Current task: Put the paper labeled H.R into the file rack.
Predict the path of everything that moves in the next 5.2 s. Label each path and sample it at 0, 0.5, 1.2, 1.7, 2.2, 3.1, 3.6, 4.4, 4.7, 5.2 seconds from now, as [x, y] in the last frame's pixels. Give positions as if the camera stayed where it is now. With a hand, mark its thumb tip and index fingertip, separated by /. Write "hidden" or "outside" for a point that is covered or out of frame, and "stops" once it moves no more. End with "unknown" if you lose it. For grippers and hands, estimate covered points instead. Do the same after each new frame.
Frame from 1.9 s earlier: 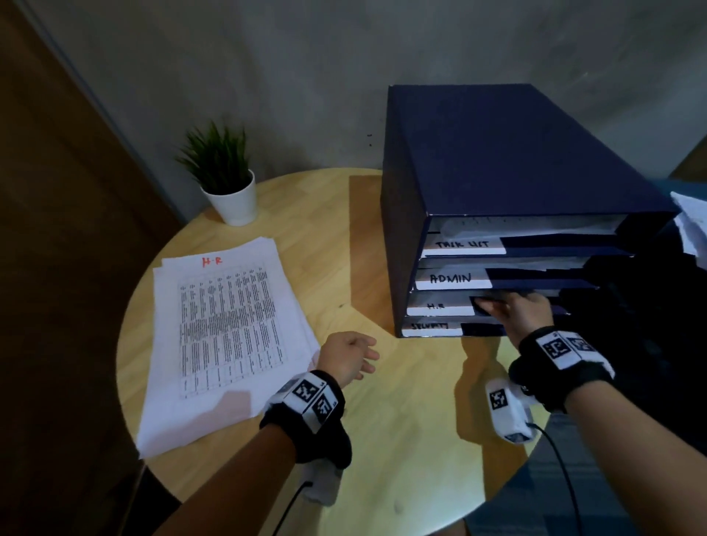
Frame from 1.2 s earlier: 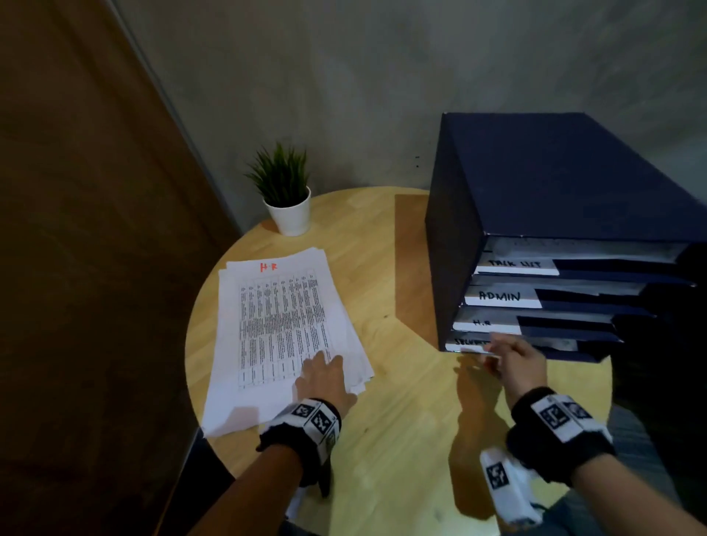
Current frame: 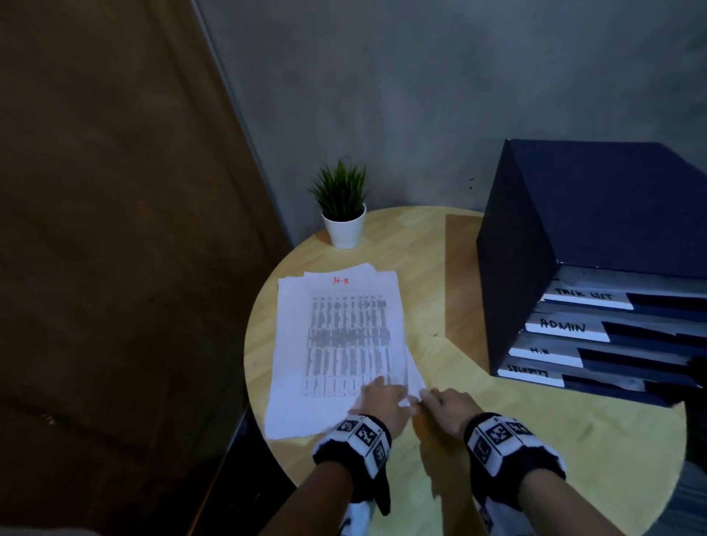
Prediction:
printed papers labeled H.R: [340, 345] [401, 401] [396, 405] [425, 379] [412, 338] [580, 488] [608, 493] [610, 457] [604, 434] [635, 405]
left hand: [413, 406]/[403, 401] [429, 418]/[423, 434] [357, 369]/[336, 367] [372, 363]/[374, 340] [346, 344]/[360, 302] [479, 433]/[471, 415] [509, 449]/[492, 446] [500, 429]/[493, 426] [507, 420]/[492, 413] [543, 385]/[518, 371]
right hand: [420, 387]/[431, 402] [461, 424]/[458, 423] [442, 407]/[465, 400] [481, 423]/[483, 394] [471, 374]/[486, 340] outside outside [699, 532]/[681, 530] outside outside

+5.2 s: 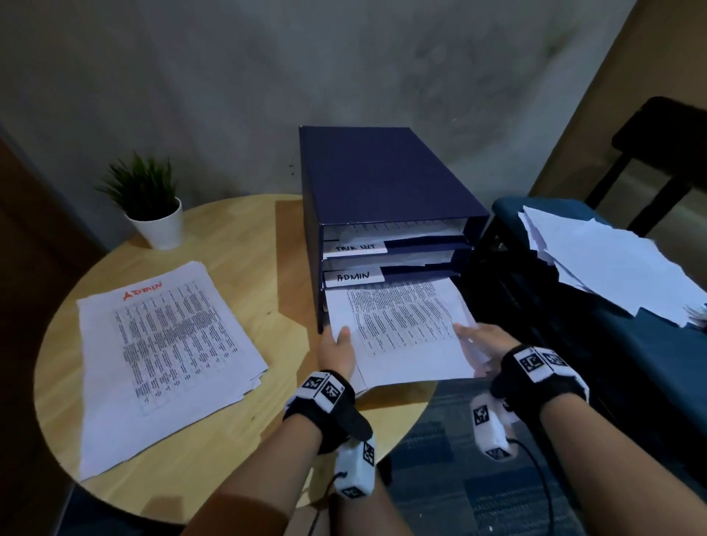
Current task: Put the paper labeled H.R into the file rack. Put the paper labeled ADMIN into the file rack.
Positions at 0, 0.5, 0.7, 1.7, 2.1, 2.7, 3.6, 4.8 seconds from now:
printed papers labeled H.R: [398, 318] [401, 302] [399, 301] hidden hidden hidden hidden hidden
printed papers labeled ADMIN: [168, 351] [168, 351] [168, 351] [168, 351] [168, 351] [168, 351] [229, 377] [225, 367]
left hand: [343, 325]/[330, 320] [366, 307]/[351, 299] [362, 314]/[355, 305] [342, 300]/[344, 295] [256, 358]/[266, 350] [229, 370]/[234, 368] [172, 335]/[182, 335] [170, 274]/[173, 278]
right hand: [457, 326]/[458, 335] [415, 326]/[415, 327] [409, 318]/[406, 322] [399, 285]/[402, 278] [363, 328]/[354, 321] [285, 367]/[294, 369] [298, 380]/[295, 376] [284, 378]/[292, 374]

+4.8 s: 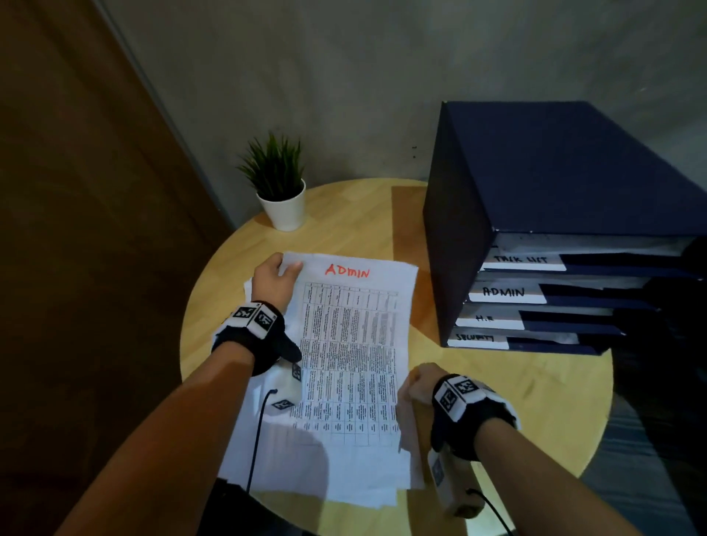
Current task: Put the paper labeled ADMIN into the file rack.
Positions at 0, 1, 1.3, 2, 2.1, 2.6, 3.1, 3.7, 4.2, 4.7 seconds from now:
printed papers labeled ADMIN: [337, 365] [455, 270] [495, 362] [581, 473] [587, 462] [532, 396] [565, 380] [565, 351] [584, 311] [579, 292]
left hand: [297, 262]/[298, 266] [358, 316]/[342, 291] [390, 370]/[386, 358] [476, 426]/[467, 412] [480, 419]/[475, 405] [440, 383]/[432, 379] [476, 381]/[461, 379] [502, 391]/[482, 367] [516, 304]/[468, 297] [513, 311]/[507, 305]
right hand: [398, 391]/[404, 387] [507, 320]/[508, 299] [562, 410]/[557, 395] [630, 527]/[631, 517] [632, 521]/[625, 503] [607, 410]/[598, 420] [652, 371]/[653, 377] [672, 331]/[655, 330] [643, 364]/[633, 374] [588, 307]/[578, 310]

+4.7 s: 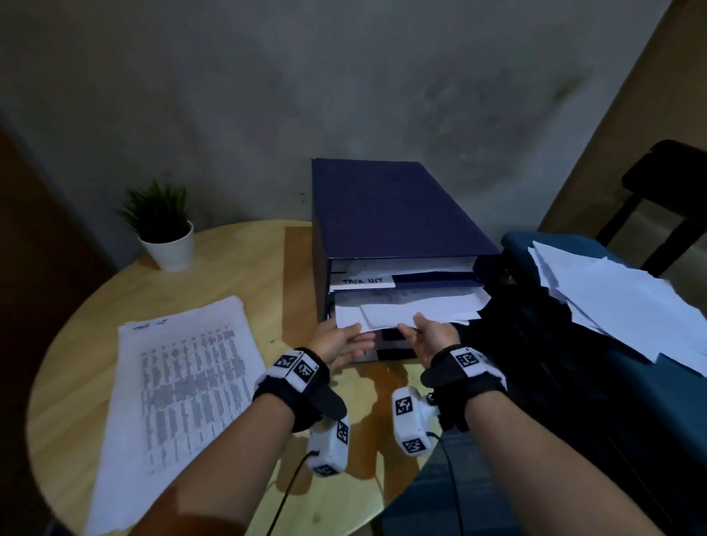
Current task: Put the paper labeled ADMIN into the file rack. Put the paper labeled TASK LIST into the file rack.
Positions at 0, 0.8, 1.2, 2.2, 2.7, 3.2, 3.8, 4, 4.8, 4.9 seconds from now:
printed papers labeled TASK LIST: [182, 396] [193, 388] [193, 389] [211, 394] [228, 387] [224, 391] [239, 426] [279, 417] [390, 388] [384, 383]
left hand: [360, 326]/[359, 323] [163, 411]/[161, 421] [136, 438]/[115, 434] [109, 351]/[96, 338] [96, 287]/[109, 282] [130, 255]/[146, 262] [144, 258]/[165, 272] [209, 353]/[209, 353] [299, 408]/[304, 393] [299, 402]/[302, 391]
right hand: [413, 317]/[412, 321] [376, 344]/[367, 333] [275, 392]/[272, 396] [281, 368]/[278, 353] [299, 365]/[294, 354] [290, 377]/[296, 349] [301, 420]/[298, 402] [323, 424]/[323, 414] [423, 394]/[426, 398] [426, 383]/[435, 384]

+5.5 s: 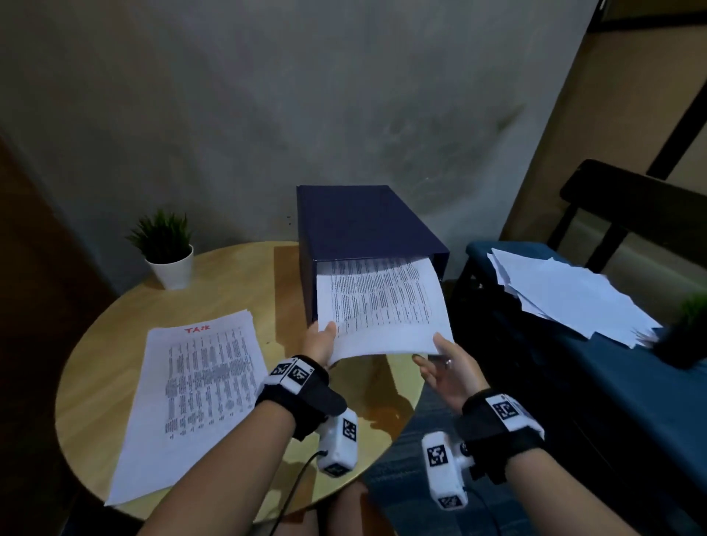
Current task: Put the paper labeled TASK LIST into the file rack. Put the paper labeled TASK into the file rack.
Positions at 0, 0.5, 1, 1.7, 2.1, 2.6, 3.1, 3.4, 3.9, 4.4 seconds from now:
printed papers labeled TASK LIST: [381, 301] [388, 280] hidden hidden hidden hidden hidden hidden hidden hidden
printed papers labeled TASK: [199, 392] [199, 392] [199, 392] [216, 379] [234, 383] [245, 397] [252, 431] [256, 428] [250, 402] [263, 363]
left hand: [338, 319]/[324, 323] [347, 279]/[344, 272] [250, 348]/[259, 340] [155, 433]/[140, 429] [165, 437]/[158, 431] [182, 436]/[178, 415] [198, 397]/[174, 397] [184, 396]/[167, 404] [182, 335]/[186, 326] [196, 314]/[202, 305]
right hand: [430, 336]/[422, 335] [395, 283]/[397, 285] [374, 271]/[372, 262] [275, 393]/[278, 395] [294, 397]/[301, 395] [298, 408]/[310, 398] [321, 422]/[323, 419] [322, 427]/[323, 420] [292, 408]/[315, 378] [309, 367]/[314, 376]

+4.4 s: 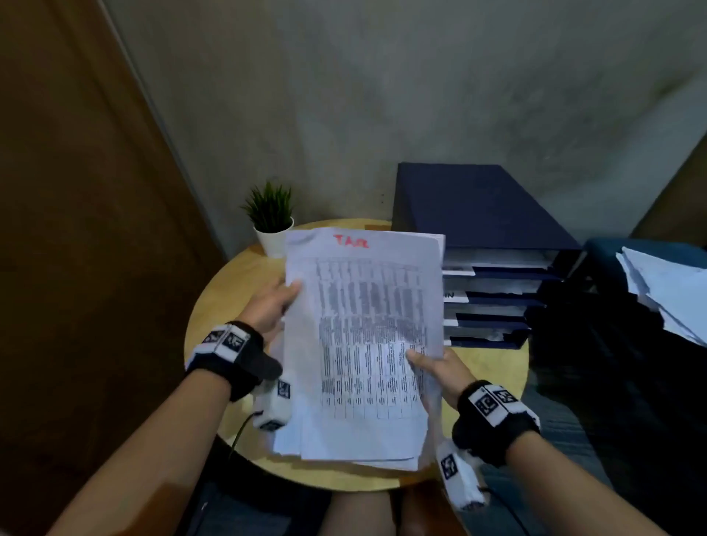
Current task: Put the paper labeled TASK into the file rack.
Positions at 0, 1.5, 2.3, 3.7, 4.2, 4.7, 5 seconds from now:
printed papers labeled TASK: [362, 343] [497, 421] [505, 416] [516, 355] [511, 294] [500, 259] [490, 256]
left hand: [301, 284]/[306, 275] [419, 394]/[411, 382] [423, 393]/[420, 381] [426, 339]/[402, 345] [436, 282]/[429, 296] [359, 312]/[364, 316] [286, 368]/[272, 369]
right hand: [404, 353]/[408, 363] [524, 453]/[522, 441] [527, 443]/[525, 426] [564, 394]/[545, 377] [592, 345]/[554, 346] [483, 269]/[479, 274] [487, 262]/[497, 264]

